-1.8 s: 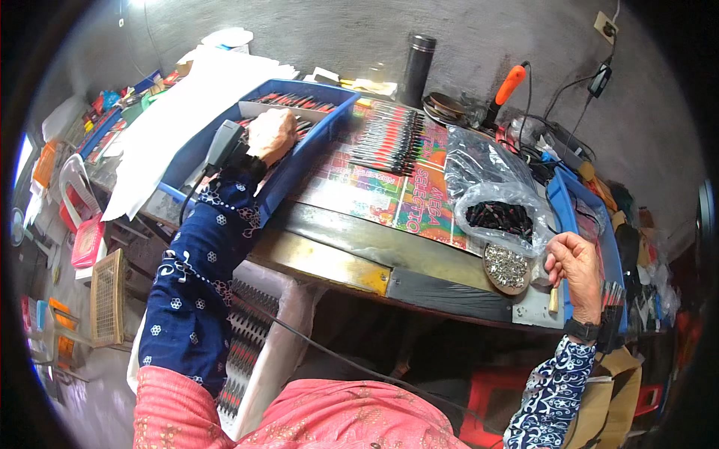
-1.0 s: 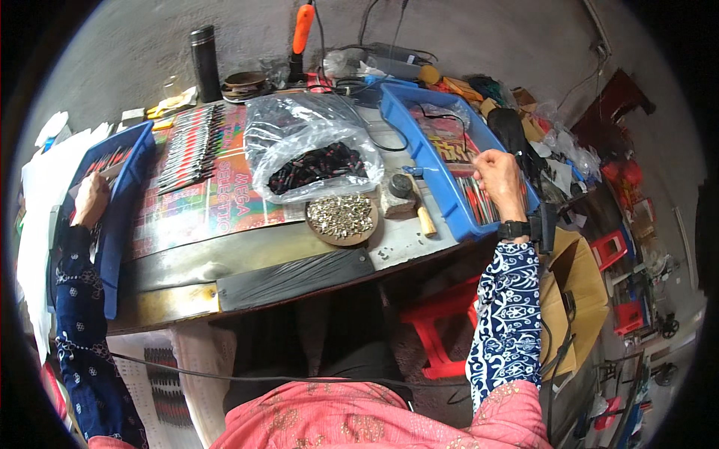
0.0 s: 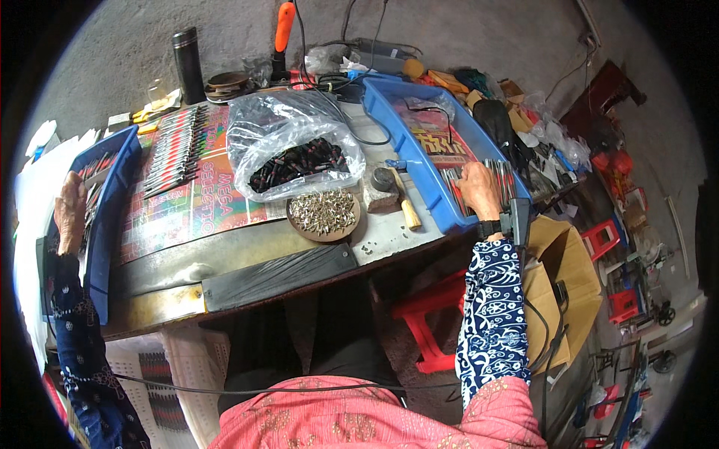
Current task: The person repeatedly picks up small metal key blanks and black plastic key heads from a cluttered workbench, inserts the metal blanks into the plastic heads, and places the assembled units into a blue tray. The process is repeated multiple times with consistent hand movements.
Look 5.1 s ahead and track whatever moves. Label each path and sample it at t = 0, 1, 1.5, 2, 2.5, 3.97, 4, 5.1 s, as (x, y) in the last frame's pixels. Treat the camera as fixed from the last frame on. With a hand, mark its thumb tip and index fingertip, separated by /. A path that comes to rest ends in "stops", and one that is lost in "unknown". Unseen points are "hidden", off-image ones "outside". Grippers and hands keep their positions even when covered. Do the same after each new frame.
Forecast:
dark metal compass leg: hidden (237, 317) (262, 334) (265, 335) (264, 334) (246, 239) (246, 239) (251, 284)
red and metal pointed compass leg: hidden (294, 301) (275, 330) (277, 334) (281, 334) (254, 246) (254, 246) (255, 291)
left hand: (80, 182)/(78, 181) (242, 307)/(242, 305) (262, 319)/(264, 314) (270, 321)/(269, 320) (266, 320)/(273, 323) (245, 219)/(251, 216) (244, 219)/(251, 215) (244, 262)/(251, 263)
right hand: (462, 180)/(465, 178) (281, 305)/(289, 299) (266, 337)/(258, 293) (270, 339)/(261, 296) (272, 339)/(266, 294) (237, 240)/(233, 210) (237, 239)/(233, 209) (239, 281)/(238, 266)

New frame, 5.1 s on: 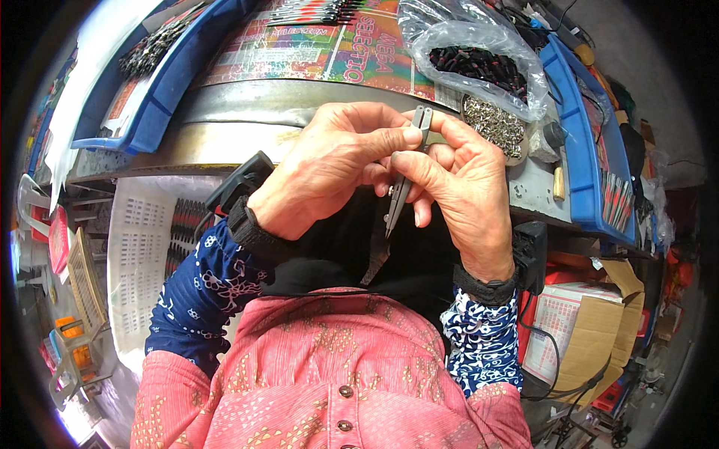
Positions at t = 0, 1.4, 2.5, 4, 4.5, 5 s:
dark metal compass leg: (404, 161) (527, 145) (580, 92) (556, 107) (557, 113) (559, 115)
red and metal pointed compass leg: (409, 172) (524, 167) hidden (568, 107) (567, 118) (569, 119)
wooden-handled hammer: (558, 171) (558, 171) (558, 154) (556, 153) (628, 149) (639, 138)
left hand: (415, 129)/(415, 137) (553, 141)/(547, 155) (591, 110)/(582, 105) (564, 124)/(558, 122) stops
right hand: (397, 149)/(397, 131) (529, 152)/(519, 131) (547, 179)/(561, 168) (549, 178)/(559, 173) (629, 187)/(626, 180) (649, 179)/(649, 169)

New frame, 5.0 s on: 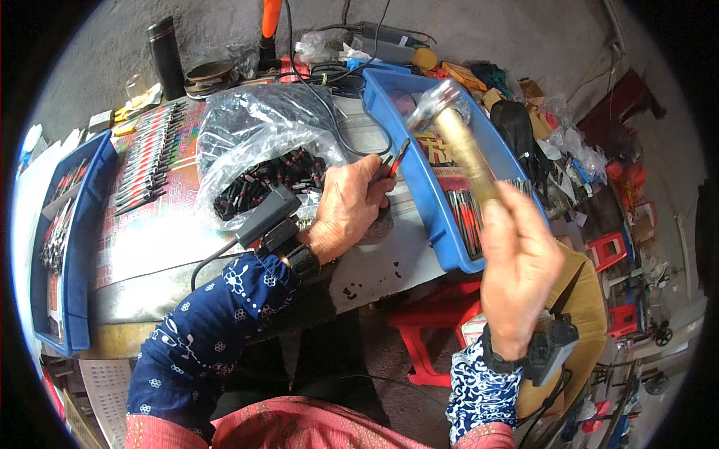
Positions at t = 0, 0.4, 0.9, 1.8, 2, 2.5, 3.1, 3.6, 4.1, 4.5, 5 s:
dark metal compass leg: (380, 171) (382, 171) (382, 171) (293, 194) (266, 232) (247, 300) (226, 337) (222, 358) (235, 380) stops
red and metal pointed compass leg: (394, 167) (397, 170) (395, 170) (328, 186) (303, 218) (282, 288) (283, 338) (260, 365) (248, 374) stops
wooden-handled hammer: (466, 154) (481, 149) (467, 161) (400, 208) (399, 208) (403, 231) stops
left hand: (386, 180)/(383, 180) (389, 181)/(386, 180) (383, 182)/(378, 182) (333, 204)/(332, 193) (308, 240)/(303, 236) (282, 306)/(284, 300) (234, 332)/(256, 336) (232, 357)/(235, 340) (235, 363)/(238, 361) stops
right hand: (495, 203)/(498, 182) (508, 197)/(499, 178) (492, 199)/(484, 185) (402, 227)/(415, 209) (397, 236)/(413, 217) (291, 303)/(294, 270) (274, 328)/(278, 330) (253, 365)/(244, 330) (244, 377)/(234, 335) stops

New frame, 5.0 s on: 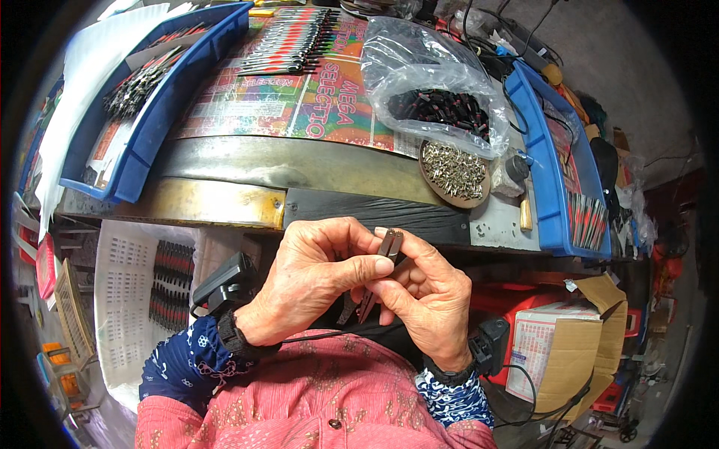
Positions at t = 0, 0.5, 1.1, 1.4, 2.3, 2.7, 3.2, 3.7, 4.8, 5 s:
dark metal compass leg: (370, 273) (374, 260) (373, 253) (374, 255) (365, 284) (362, 241) (359, 221) (342, 211) (352, 267) (352, 277)
red and metal pointed compass leg: (381, 276) (380, 271) (379, 262) (380, 264) (359, 294) (362, 246) (357, 227) (339, 218) (348, 273) (347, 283)
black plastic head with stem: hidden hidden hidden hidden hidden hidden hidden hidden (427, 249) (417, 261)
left hand: (386, 259)/(383, 257) (392, 249)/(384, 249) (392, 230)/(386, 234) (394, 231)/(385, 234) (388, 277)/(385, 271) (388, 248)/(381, 225) (371, 231)/(374, 207) (351, 223)/(352, 202) (363, 277)/(365, 255) (362, 289)/(365, 266)
right hand: (371, 280)/(384, 224) (374, 267)/(377, 211) (373, 251)/(370, 212) (375, 251)/(370, 212) (397, 261)/(393, 250) (395, 229)/(395, 216) (415, 187)/(415, 183) (442, 106)/(438, 95) (423, 259)/(424, 229) (409, 272)/(413, 247)

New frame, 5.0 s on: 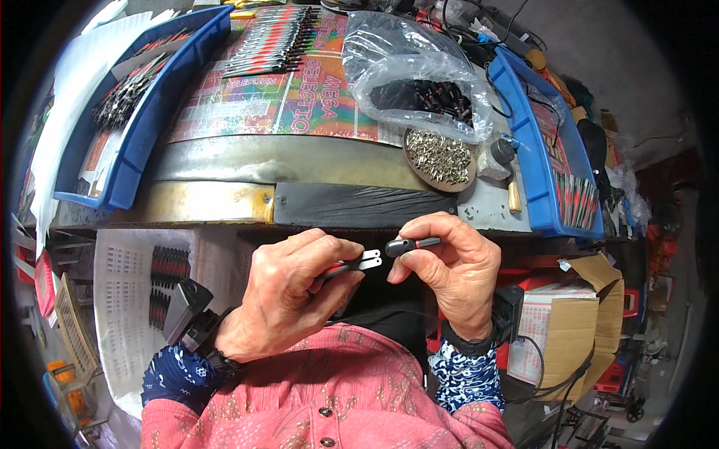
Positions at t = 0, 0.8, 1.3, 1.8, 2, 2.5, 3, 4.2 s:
dark metal compass leg: (343, 265) (337, 284) (338, 291) (330, 297) (327, 299) hidden hidden (322, 255)
red and metal pointed compass leg: (338, 272) (341, 288) (340, 294) (332, 301) (329, 301) hidden hidden (323, 259)
black plastic head with stem: (406, 246) (376, 272) (362, 286) (356, 295) (353, 294) (350, 302) (353, 289) (355, 248)
left hand: (354, 277)/(355, 253) (340, 294)/(347, 274) (339, 300)/(346, 284) (337, 310)/(339, 290) (336, 309)/(338, 290) (336, 313)/(338, 296) (341, 301)/(342, 280) (338, 264)/(337, 241)
right hand: (399, 257)/(401, 232) (380, 276)/(373, 259) (364, 292)/(359, 277) (358, 300)/(354, 284) (355, 300)/(354, 283) (357, 305)/(351, 293) (359, 295)/(353, 276) (439, 196)/(444, 182)

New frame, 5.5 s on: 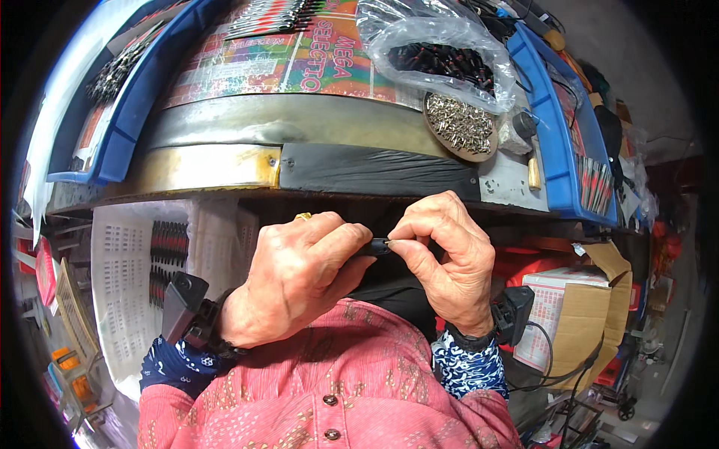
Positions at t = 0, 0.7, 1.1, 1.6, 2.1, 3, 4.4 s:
black plastic head with stem: (379, 246) (374, 249) (376, 243) (377, 244) (389, 232) (379, 207) (380, 238)
left hand: (362, 264)/(362, 241) (364, 264)/(360, 251) (362, 258)/(365, 239) (362, 258)/(367, 240) (367, 248)/(374, 225) (356, 224)/(357, 204) (361, 254)/(363, 230)
right hand: (395, 241)/(400, 232) (390, 246)/(394, 238) (380, 241)/(376, 243) (380, 240)/(378, 243) (395, 229)/(392, 226) (459, 160)/(463, 152) (391, 244)/(401, 235)

